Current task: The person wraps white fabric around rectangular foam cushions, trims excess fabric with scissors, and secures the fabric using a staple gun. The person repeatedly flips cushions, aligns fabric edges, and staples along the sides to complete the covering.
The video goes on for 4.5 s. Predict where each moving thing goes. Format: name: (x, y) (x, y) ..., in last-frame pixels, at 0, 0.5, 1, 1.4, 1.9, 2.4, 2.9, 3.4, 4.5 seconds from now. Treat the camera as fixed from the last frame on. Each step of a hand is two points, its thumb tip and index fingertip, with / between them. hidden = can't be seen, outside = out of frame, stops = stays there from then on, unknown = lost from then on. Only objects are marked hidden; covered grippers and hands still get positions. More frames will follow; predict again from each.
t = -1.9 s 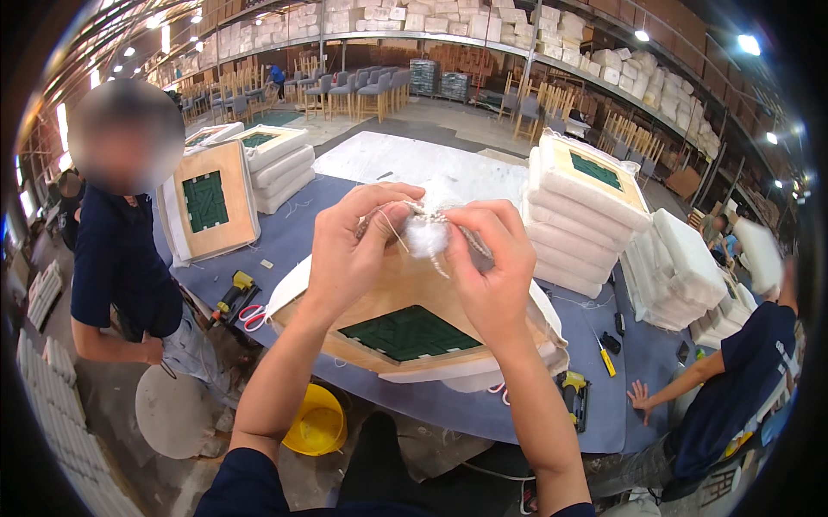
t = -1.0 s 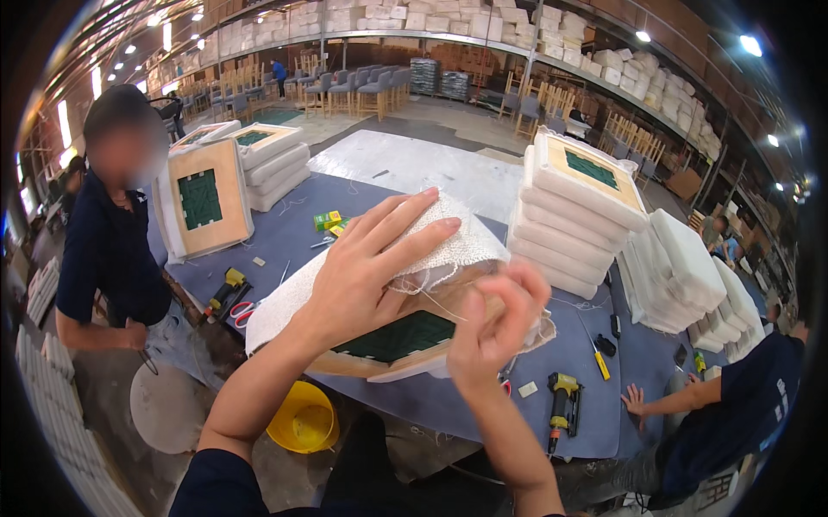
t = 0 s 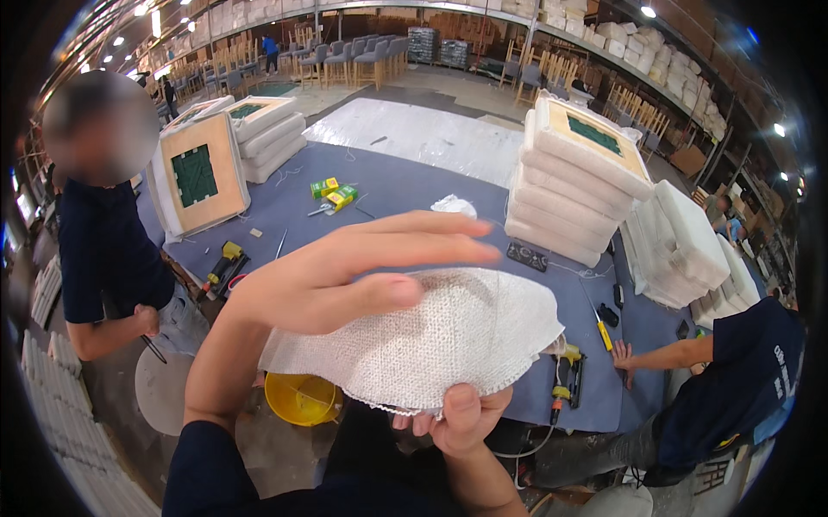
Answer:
white fabric-covered seat cushion with wooden base: (414, 333) (429, 327) (416, 288) (396, 281) (362, 292) (377, 333) (382, 362) (396, 363) (300, 285)
yellow and black pneumatic staple gun: (565, 376) (565, 376) (565, 376) (565, 376) (565, 376) (565, 376) (565, 376) hidden (571, 356)
small beige rectangular card: (531, 350) (531, 350) (531, 350) (531, 350) (531, 350) (588, 303) (475, 375) (483, 369) (519, 338)
left hand: (420, 286)/(462, 278) (448, 318)/(467, 269) (433, 310)/(480, 244) (410, 294)/(448, 236) (398, 300)/(408, 226) (440, 362)/(391, 253) (479, 414)/(402, 307) (478, 407)/(417, 301) (350, 201)/(346, 160)
right hand: (459, 386)/(422, 365) (464, 369)/(431, 347) (447, 318)/(417, 341) (461, 359)/(457, 355) (524, 378)/(527, 361) (598, 287)/(585, 297) (475, 333)/(479, 359) (473, 339)/(523, 355) (559, 358)/(577, 346)

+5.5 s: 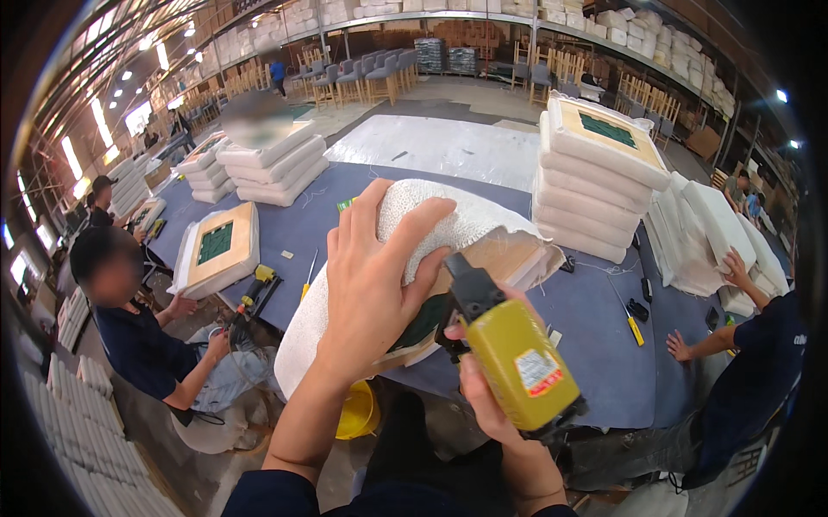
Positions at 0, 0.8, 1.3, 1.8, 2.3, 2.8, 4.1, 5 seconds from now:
white fabric-covered seat cushion with wooden base: (414, 282) (405, 279) (401, 282) (339, 317) (393, 344) (418, 343) (389, 358) (409, 326)
yellow and black pneumatic staple gun: (511, 352) (490, 334) (570, 347) (587, 387) stops
left hand: (433, 254)/(443, 205) (412, 260)/(437, 209) (326, 251)/(330, 220) (178, 326)/(190, 293) (222, 277)/(244, 307) (334, 332)/(316, 318) (340, 409)/(327, 403) (365, 322)/(350, 294)
right hand: (459, 360)/(483, 296) (444, 346)/(468, 276) (553, 355)/(574, 325) (517, 353)/(522, 331) (513, 388)/(536, 347) (468, 419)/(457, 421) (399, 484)/(396, 472) (477, 415)/(477, 410)

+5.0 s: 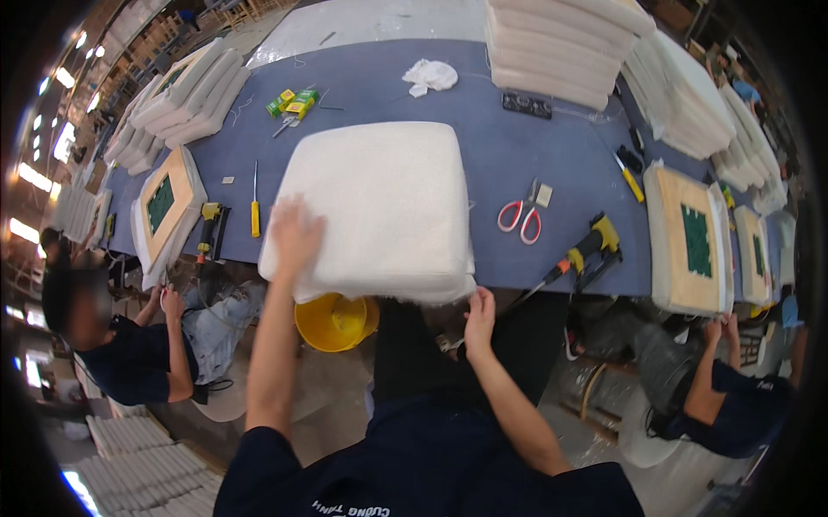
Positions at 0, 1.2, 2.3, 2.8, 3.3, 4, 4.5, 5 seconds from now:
white fabric-covered seat cushion with wooden base: (373, 211) (381, 211) (266, 214) (231, 224) (242, 216) (190, 201) (190, 199) (205, 196)
yellow and black pneumatic staple gun: (590, 251) (590, 251) (590, 251) (590, 251) (590, 251) (594, 243) (591, 237) (291, 230)
left hand: (323, 221)/(298, 196) (453, 299)/(454, 287) (263, 294)/(257, 252) (191, 284)/(218, 264) (286, 280)/(189, 245) (188, 218)/(150, 194) (194, 214)/(152, 193) (211, 225)/(153, 202)
right hand: (474, 295)/(473, 289) (445, 278)/(437, 273) (307, 235)/(303, 195) (271, 253)/(276, 209) (286, 238)/(282, 214) (581, 232)/(596, 231) (589, 218)/(588, 223) (322, 216)/(292, 188)

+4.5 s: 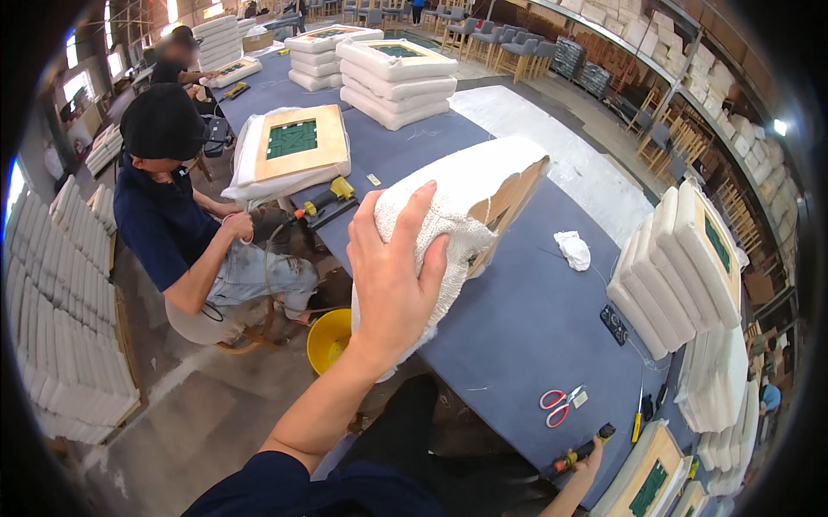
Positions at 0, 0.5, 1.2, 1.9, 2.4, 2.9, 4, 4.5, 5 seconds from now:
white fabric-covered seat cushion with wooden base: (446, 233) (461, 246) (468, 249) (495, 313) (493, 334) (469, 333) (453, 327) (457, 328) (492, 333)
yellow and black pneumatic staple gun: (586, 448) (545, 369) (490, 336) (587, 447) stops
left hand: (428, 240)/(423, 186) (429, 261)/(419, 195) (428, 271)/(432, 196) (407, 276)/(428, 257) (380, 324)/(391, 331) (446, 454)/(450, 444) (487, 343)/(489, 310) (513, 356)/(521, 323) (467, 287)/(478, 266)
right hand: (595, 435)/(590, 437) (520, 347)/(526, 315) (474, 336)/(485, 305) (580, 419)/(578, 398) (507, 445)/(546, 397) (499, 379)/(514, 363) (483, 420)/(473, 414) (477, 424)/(465, 412) (468, 393)/(448, 388)

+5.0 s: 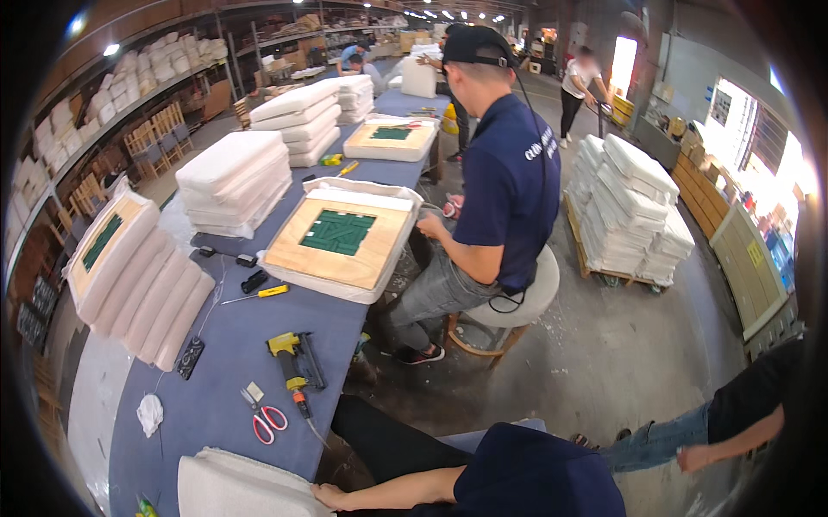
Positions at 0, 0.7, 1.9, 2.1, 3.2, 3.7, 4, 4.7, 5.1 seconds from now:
white fabric-covered seat cushion with wooden base: (246, 489) outside outside outside (275, 516) outside outside outside outside
left hand: outside outside/(211, 507) (233, 516)/(211, 515) outside/(221, 515) (171, 500)/(151, 488) (203, 505)/(182, 501) (333, 503)/(301, 482) outside/(314, 503) outside
right hand: (310, 485)/(319, 498) (310, 488)/(323, 501) (319, 470)/(328, 482) (322, 469)/(331, 481) (334, 469)/(345, 479) (333, 477)/(338, 483) (322, 472)/(319, 482) (322, 480)/(317, 489) (277, 490)/(269, 492)

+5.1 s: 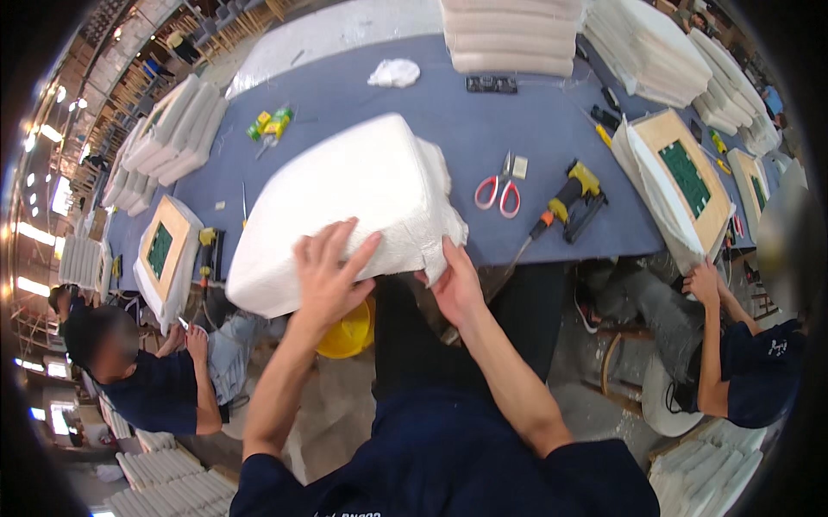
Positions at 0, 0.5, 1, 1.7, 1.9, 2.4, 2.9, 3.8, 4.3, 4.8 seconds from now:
white fabric-covered seat cushion with wooden base: (347, 213) (353, 148) (340, 168) (339, 140) (348, 128) (368, 102) (360, 98) (345, 117) (334, 118) (346, 127)
yellow and black pneumatic staple gun: (573, 199) (573, 199) (573, 199) (573, 199) (573, 199) (573, 199) (582, 204) (453, 199) (496, 198) (583, 204)
left hand: (359, 282)/(374, 238) (361, 190)/(399, 121) (355, 181)/(372, 170) (367, 138)/(366, 134) (408, 125)/(409, 107) (440, 102)/(450, 94) (432, 106)/(466, 95) (412, 118)/(466, 99) (427, 105)/(464, 76) (449, 103)/(461, 54)
right hand: (446, 241)/(430, 230) (501, 242)/(461, 220) (444, 223)/(437, 189) (394, 191)/(393, 168) (388, 176)/(395, 147) (489, 194)/(499, 188) (556, 220)/(589, 194) (405, 210)/(407, 176) (459, 201)/(461, 176) (548, 201)/(563, 190)

